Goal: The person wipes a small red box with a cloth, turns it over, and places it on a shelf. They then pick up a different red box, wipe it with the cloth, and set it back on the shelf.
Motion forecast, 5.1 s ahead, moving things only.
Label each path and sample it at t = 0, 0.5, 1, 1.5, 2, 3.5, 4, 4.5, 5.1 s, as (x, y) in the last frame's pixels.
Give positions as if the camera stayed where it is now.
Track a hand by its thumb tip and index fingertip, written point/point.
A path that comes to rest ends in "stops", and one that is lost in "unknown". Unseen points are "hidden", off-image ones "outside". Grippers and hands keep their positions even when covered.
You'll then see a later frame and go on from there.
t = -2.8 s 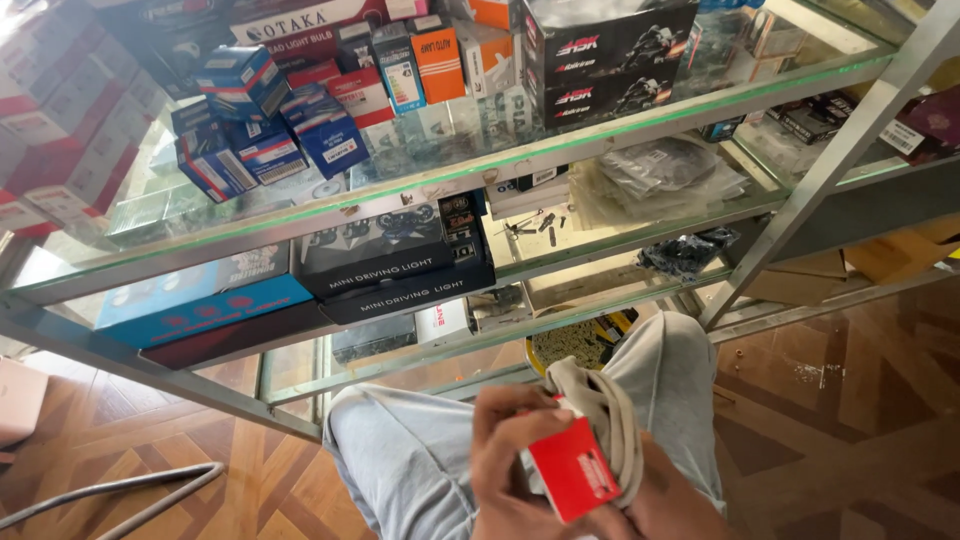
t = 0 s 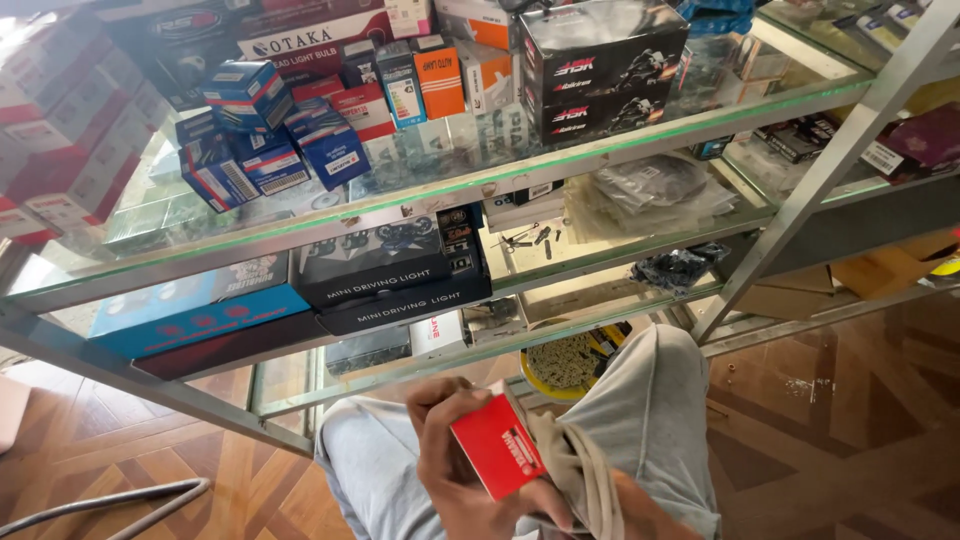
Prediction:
small red Yamaha box: (498, 445) (543, 452) (493, 440) (537, 458) (506, 446) (507, 453) (527, 458) (507, 449) (503, 422)
beige cloth: hidden hidden (565, 461) (583, 438) (567, 450) hidden hidden hidden (591, 427)
left hand: (590, 519)/(491, 400) (581, 512)/(509, 406) (543, 466)/(481, 399) (577, 493)/(518, 413) (568, 490)/(496, 400) (581, 533)/(495, 402) (586, 531)/(508, 405) (581, 516)/(492, 399) (496, 447)/(487, 383)

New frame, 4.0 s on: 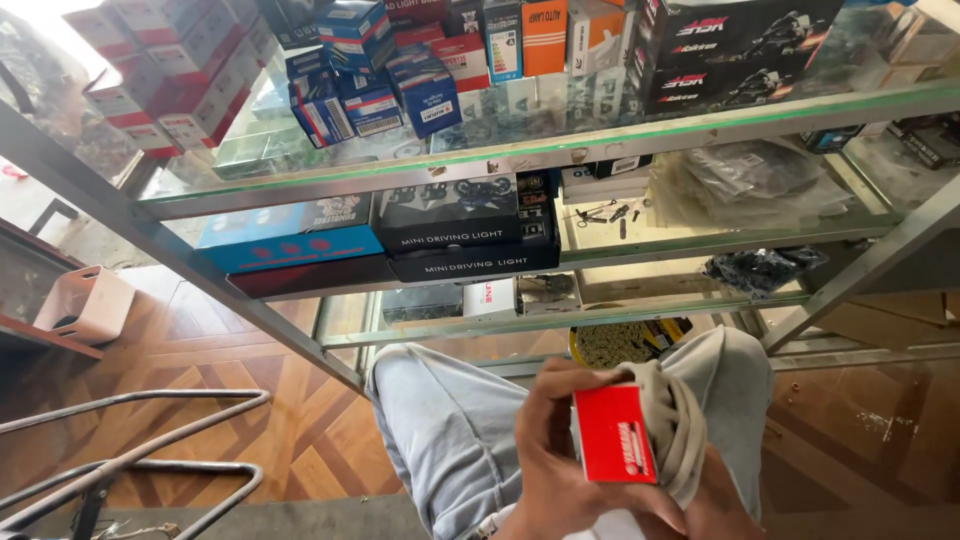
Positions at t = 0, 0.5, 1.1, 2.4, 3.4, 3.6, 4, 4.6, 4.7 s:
small red Yamaha box: (614, 434) (595, 420) (597, 393) (609, 427) (576, 391) (602, 409) (598, 406) (601, 410) (606, 414)
beige cloth: hidden hidden (669, 417) (654, 398) (643, 425) (660, 404) (656, 413) stops
left hand: (670, 517)/(599, 377) (668, 502)/(584, 368) (589, 415)/(581, 351) (631, 435)/(556, 390) (618, 408)/(558, 366) (634, 424)/(571, 374) (633, 427)/(569, 374) (628, 439)/(598, 371) (635, 444)/(607, 374)

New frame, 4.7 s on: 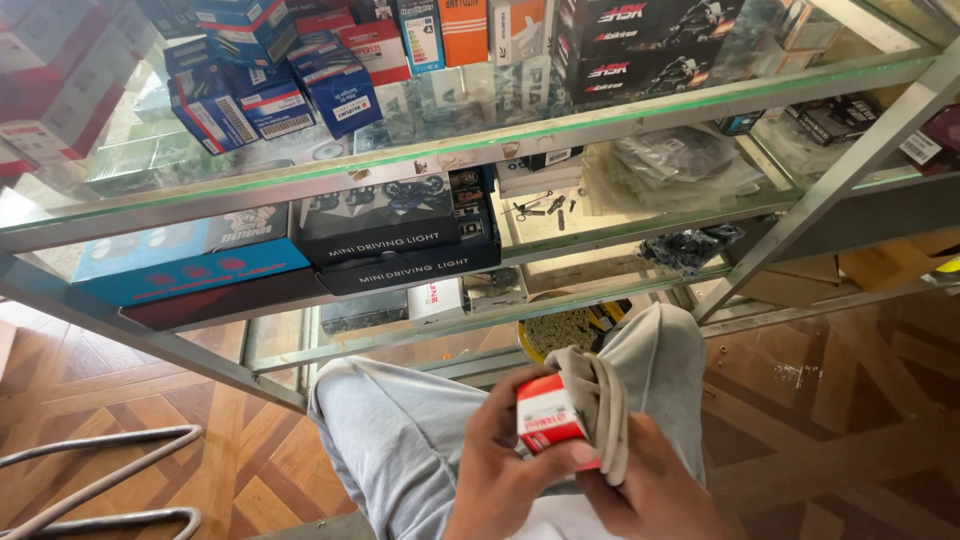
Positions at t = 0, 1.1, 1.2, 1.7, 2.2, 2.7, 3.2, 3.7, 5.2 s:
small red Yamaha box: (552, 417) (521, 410) (494, 395) (552, 439) (518, 417) (513, 438) (537, 447) (548, 451) hidden
beige cloth: (598, 405) (585, 421) (567, 440) (586, 407) (575, 427) (568, 432) (575, 423) (586, 427) (507, 462)
left hand: (582, 445)/(550, 374) (573, 450)/(534, 372) (553, 434)/(508, 367) (599, 481)/(548, 359) (573, 474)/(544, 368) (540, 439)/(493, 363) (601, 478)/(503, 407) (528, 511)/(505, 419) (42, 94)/(20, 80)
right hand: (580, 474)/(577, 414) (569, 483)/(562, 448) (561, 491)/(559, 465) (574, 468)/(568, 423) (572, 484)/(568, 452) (568, 492)/(547, 437) (563, 505)/(542, 454) (556, 485)/(554, 433) (529, 526)/(501, 464)

